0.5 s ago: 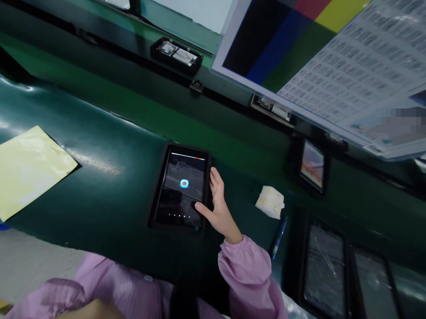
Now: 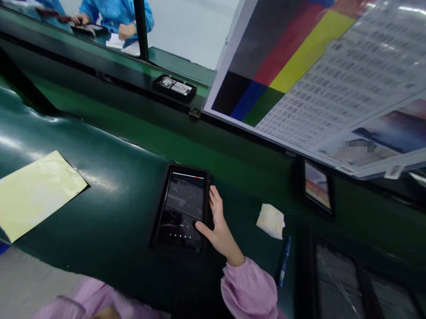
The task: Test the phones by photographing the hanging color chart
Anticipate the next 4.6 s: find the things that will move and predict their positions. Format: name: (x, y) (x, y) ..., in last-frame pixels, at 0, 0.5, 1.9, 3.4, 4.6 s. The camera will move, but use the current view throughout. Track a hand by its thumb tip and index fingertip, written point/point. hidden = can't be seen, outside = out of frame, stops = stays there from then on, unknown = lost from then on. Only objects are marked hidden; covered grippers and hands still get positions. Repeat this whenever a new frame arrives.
black tablet: (182, 208) (186, 206) (182, 216) (280, 231) (301, 225)
right hand: (196, 218)/(213, 187) (186, 240)/(208, 189) (214, 209)/(208, 192) unknown

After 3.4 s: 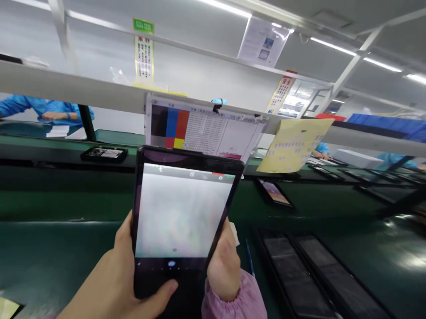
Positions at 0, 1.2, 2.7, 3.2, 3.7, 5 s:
black tablet: (183, 222) (182, 213) (183, 210) (182, 209) (156, 245) (160, 270)
white foam block: (234, 234) (234, 234) (234, 234) (234, 234) (234, 234) (191, 227)
left hand: (169, 268)/(137, 204) (162, 259)/(142, 202) (151, 264)/(147, 212) (133, 266)/(137, 210) (121, 256)/(134, 237) (150, 301)/(138, 251)
right hand: (215, 232)/(199, 197) (199, 235)/(208, 203) (199, 234)/(202, 201) (204, 241)/(200, 196) (183, 237)/(173, 216) (195, 226)/(197, 217)

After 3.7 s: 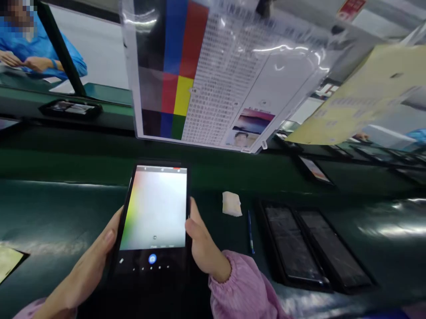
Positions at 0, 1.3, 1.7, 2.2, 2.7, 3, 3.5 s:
black tablet: (156, 217) (162, 233) stops
white foam block: (232, 204) (200, 193) (197, 194) stops
left hand: (118, 224)/(133, 204) (152, 260)/(140, 216) (153, 259)/(141, 216) (153, 260)/(142, 216) (155, 260)/(143, 215) (153, 269)/(142, 217) (153, 267)/(143, 217)
right hand: (187, 215)/(176, 189) (200, 196)/(203, 188) (195, 197)/(196, 191) stops

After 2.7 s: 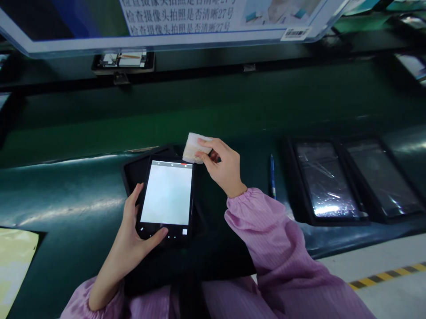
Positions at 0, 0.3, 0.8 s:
left hand: (165, 224)/(139, 185) (164, 233)/(138, 188) (164, 231)/(139, 187)

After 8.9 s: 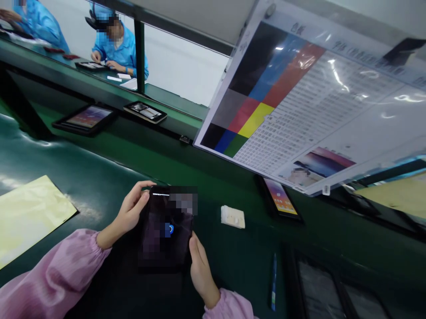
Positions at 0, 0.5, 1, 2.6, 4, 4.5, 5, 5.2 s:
black tablet: (168, 229) (166, 232) (165, 234) (234, 198) (245, 187) (245, 186) (246, 185) (249, 184)
left hand: (149, 191)/(152, 185) (145, 192)/(152, 187) (147, 188)/(159, 188) (205, 228)/(205, 189) (207, 239)/(204, 185) stops
right hand: (193, 236)/(184, 227) (191, 236)/(180, 225) (190, 236)/(180, 226) (267, 213)/(247, 203) (289, 249)/(279, 219) (291, 251)/(279, 220) (296, 251)/(259, 219) (295, 252)/(282, 221)

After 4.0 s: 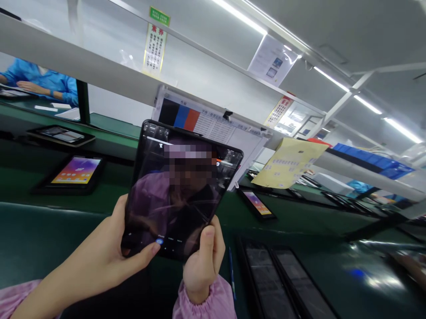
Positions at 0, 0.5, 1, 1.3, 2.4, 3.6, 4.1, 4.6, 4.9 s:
black tablet: (180, 192) (180, 192) (180, 191) (181, 190) (183, 188) (184, 187) (109, 240) (103, 295) (102, 294)
white foam block: (189, 223) (189, 223) (189, 223) (189, 223) (189, 223) (189, 223) (189, 223) (188, 225) (176, 221)
left hand: (154, 241)/(148, 198) (155, 240)/(148, 198) (153, 239)/(147, 198) (155, 239)/(148, 198) (157, 237)/(149, 192) (134, 230)/(150, 198) (60, 250)/(73, 233) (64, 315)/(72, 288) (43, 315)/(52, 283)
right hand: (206, 225)/(201, 208) (207, 226)/(201, 209) (208, 224)/(189, 212) (208, 225)/(201, 208) (208, 223)/(188, 213) (209, 219)/(191, 213) (164, 222)/(152, 218) (185, 224)/(198, 216) (175, 221)/(179, 210)

